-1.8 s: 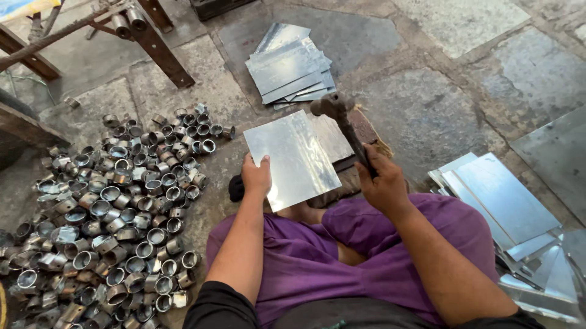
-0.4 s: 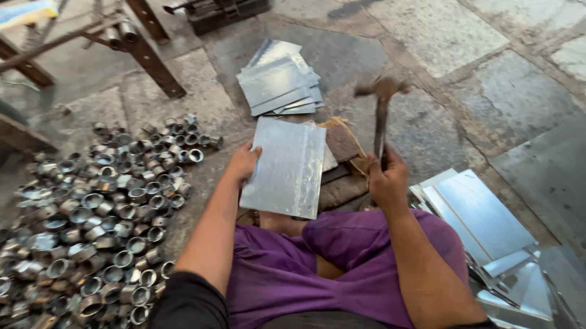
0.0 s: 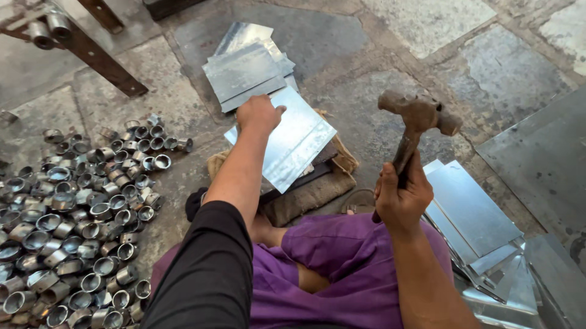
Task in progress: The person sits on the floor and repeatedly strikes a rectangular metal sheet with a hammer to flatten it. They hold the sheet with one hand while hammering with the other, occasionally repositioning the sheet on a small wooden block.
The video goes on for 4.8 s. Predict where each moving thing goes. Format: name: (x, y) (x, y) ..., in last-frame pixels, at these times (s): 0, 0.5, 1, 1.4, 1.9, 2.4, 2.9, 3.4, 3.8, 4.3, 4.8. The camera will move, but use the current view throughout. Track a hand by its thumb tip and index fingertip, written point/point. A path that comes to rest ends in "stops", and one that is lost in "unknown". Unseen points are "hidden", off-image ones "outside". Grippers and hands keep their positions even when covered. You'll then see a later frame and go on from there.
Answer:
ball-peen hammer: (409, 142) (341, 154) (377, 148) (357, 152) (375, 157) (368, 158) (339, 163) (467, 192) (302, 155) (295, 161) (297, 152)
flat rectangular metal sheet: (284, 139) (286, 137) (291, 138) (293, 137) (282, 127) (271, 164) (265, 157) (250, 142) (257, 145) (266, 154) (269, 154)
left hand: (283, 109)/(264, 108) (296, 106)/(276, 102) (296, 107)/(277, 102) (295, 108)/(274, 104) (269, 94)/(250, 94) (231, 183)/(245, 170) (242, 170)/(229, 174) (229, 157)/(217, 162) (232, 158)/(220, 163) (240, 166)/(227, 169) (244, 172)/(229, 174)
right hand: (387, 164)/(400, 141) (340, 176)/(351, 157) (360, 165)/(372, 150) (350, 170)/(362, 152) (365, 162)/(363, 158) (358, 164)/(356, 159) (330, 178)/(335, 158) (405, 198)/(416, 171) (306, 189)/(310, 167) (304, 189)/(311, 166) (304, 184)/(305, 160)

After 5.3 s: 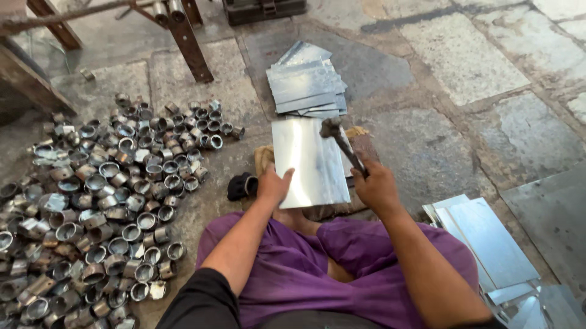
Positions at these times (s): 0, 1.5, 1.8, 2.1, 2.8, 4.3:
ball-peen hammer: (343, 146) (354, 155) (352, 166) stops
flat rectangular metal sheet: (309, 163) (318, 67) stops
rectangular metal sheet with creased edge: (493, 243) (493, 243) (493, 243) (493, 243) (493, 243) (487, 231)
left hand: (293, 169)/(275, 168) (287, 176)/(288, 176) (283, 179)/(280, 176) (287, 179)/(284, 176) (293, 178)/(291, 175) (296, 177)/(293, 175)
right hand: (353, 170)/(358, 151) (359, 184)/(362, 161) (381, 175)/(392, 158) (506, 234)/(514, 232) (467, 277)/(489, 268) (528, 257)/(546, 249)

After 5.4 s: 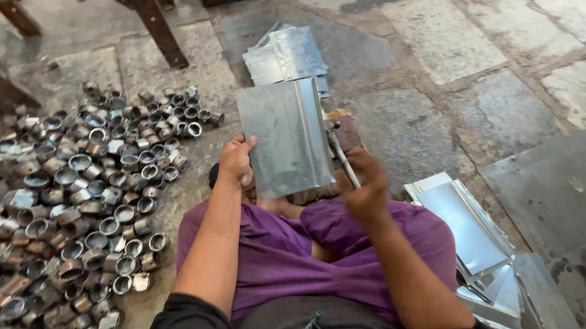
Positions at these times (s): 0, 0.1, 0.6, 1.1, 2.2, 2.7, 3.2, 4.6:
ball-peen hammer: (339, 152) (339, 152) (336, 149) (428, 124) (365, 151) (497, 143) (412, 108) (466, 125)
rectangular metal sheet with creased edge: (285, 137) (272, 144) (270, 140) (267, 128) (266, 122) (267, 124) (267, 125) (270, 134)
left hand: (254, 138)/(258, 134) (243, 140)/(247, 136) (250, 142)/(247, 143) (253, 127)/(236, 129) (252, 124)/(238, 127) (252, 124)/(238, 127) (252, 125)/(239, 128) (257, 134)/(231, 125)
right hand: (341, 172)/(350, 161) (353, 166)/(363, 152) (339, 168)/(338, 172) (381, 162)/(396, 146) (358, 182)/(363, 175) (505, 167)/(485, 136) (403, 140)/(396, 132) (422, 157)/(425, 129)

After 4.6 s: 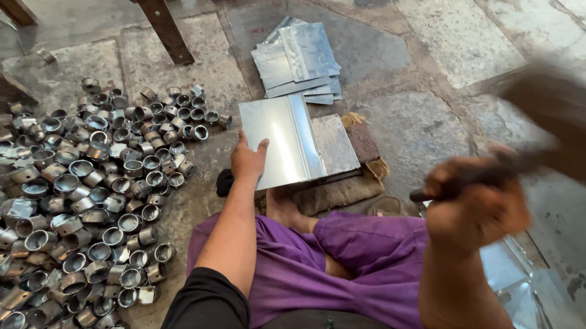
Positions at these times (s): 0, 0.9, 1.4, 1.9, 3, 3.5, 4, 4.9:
ball-peen hammer: (522, 163) (342, 163) (496, 213) (550, 181) (379, 131) (338, 157) (439, 180) (377, 129)
rectangular metal sheet with creased edge: (281, 141) (288, 145) (286, 149) (287, 149) (288, 154) (290, 156) (287, 164) (287, 163)
left hand: (267, 142)/(239, 131) (272, 144)/(245, 130) (271, 147)/(244, 133) (271, 148)/(246, 133) (270, 153)/(247, 135) (277, 155)/(248, 140) (275, 156)/(250, 141) (271, 155)/(251, 139)
right hand: (465, 194)/(468, 161) (361, 182)/(360, 179) (423, 204)/(426, 182) (477, 200)/(486, 164) (378, 161)/(385, 147) (350, 172)/(356, 160) (395, 186)/(406, 165) (375, 159)/(381, 152)

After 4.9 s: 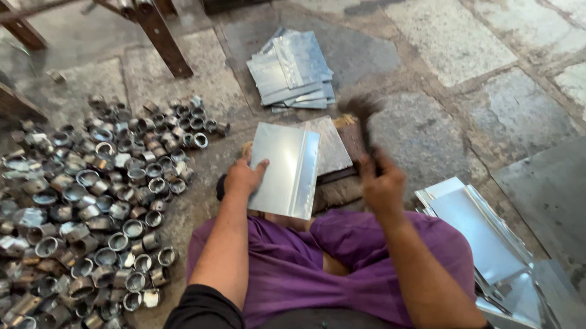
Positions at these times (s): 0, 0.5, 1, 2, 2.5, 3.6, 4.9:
ball-peen hammer: (365, 131) (338, 156) (499, 194) (376, 116) (346, 146) (381, 147) (349, 154)
right hand: (366, 160)/(371, 153) (347, 173)/(355, 160) (428, 181)/(448, 162) (373, 154)/(383, 136) (354, 167)/(362, 149) (366, 167)/(371, 157) (362, 176)/(365, 167)

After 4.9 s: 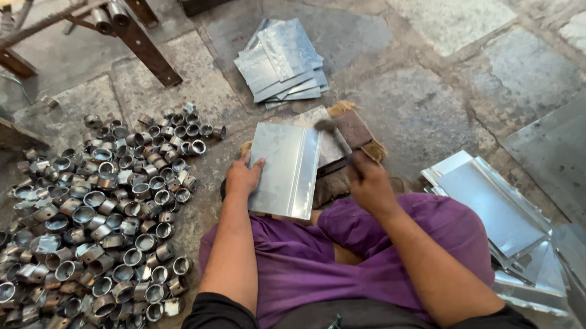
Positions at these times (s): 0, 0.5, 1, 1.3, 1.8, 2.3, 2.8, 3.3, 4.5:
ball-peen hammer: (339, 142) (417, 131) (407, 102) (334, 144) (348, 138) (425, 118) (403, 90) (348, 122) (341, 140)
rectangular metal sheet with creased edge: (284, 170) (283, 170) (283, 162) (281, 161) (285, 161) (285, 160) (285, 155) stops
left hand: (263, 161)/(247, 152) (263, 159)/(246, 152) (261, 156)/(251, 158) stops
right hand: (354, 163)/(357, 152) (386, 153)/(387, 145) (387, 144)/(390, 128) (347, 163)/(353, 149) (353, 161)/(358, 148) (390, 153)/(399, 129) (391, 139)/(400, 113) (357, 154)/(366, 133) (351, 171)/(357, 154)

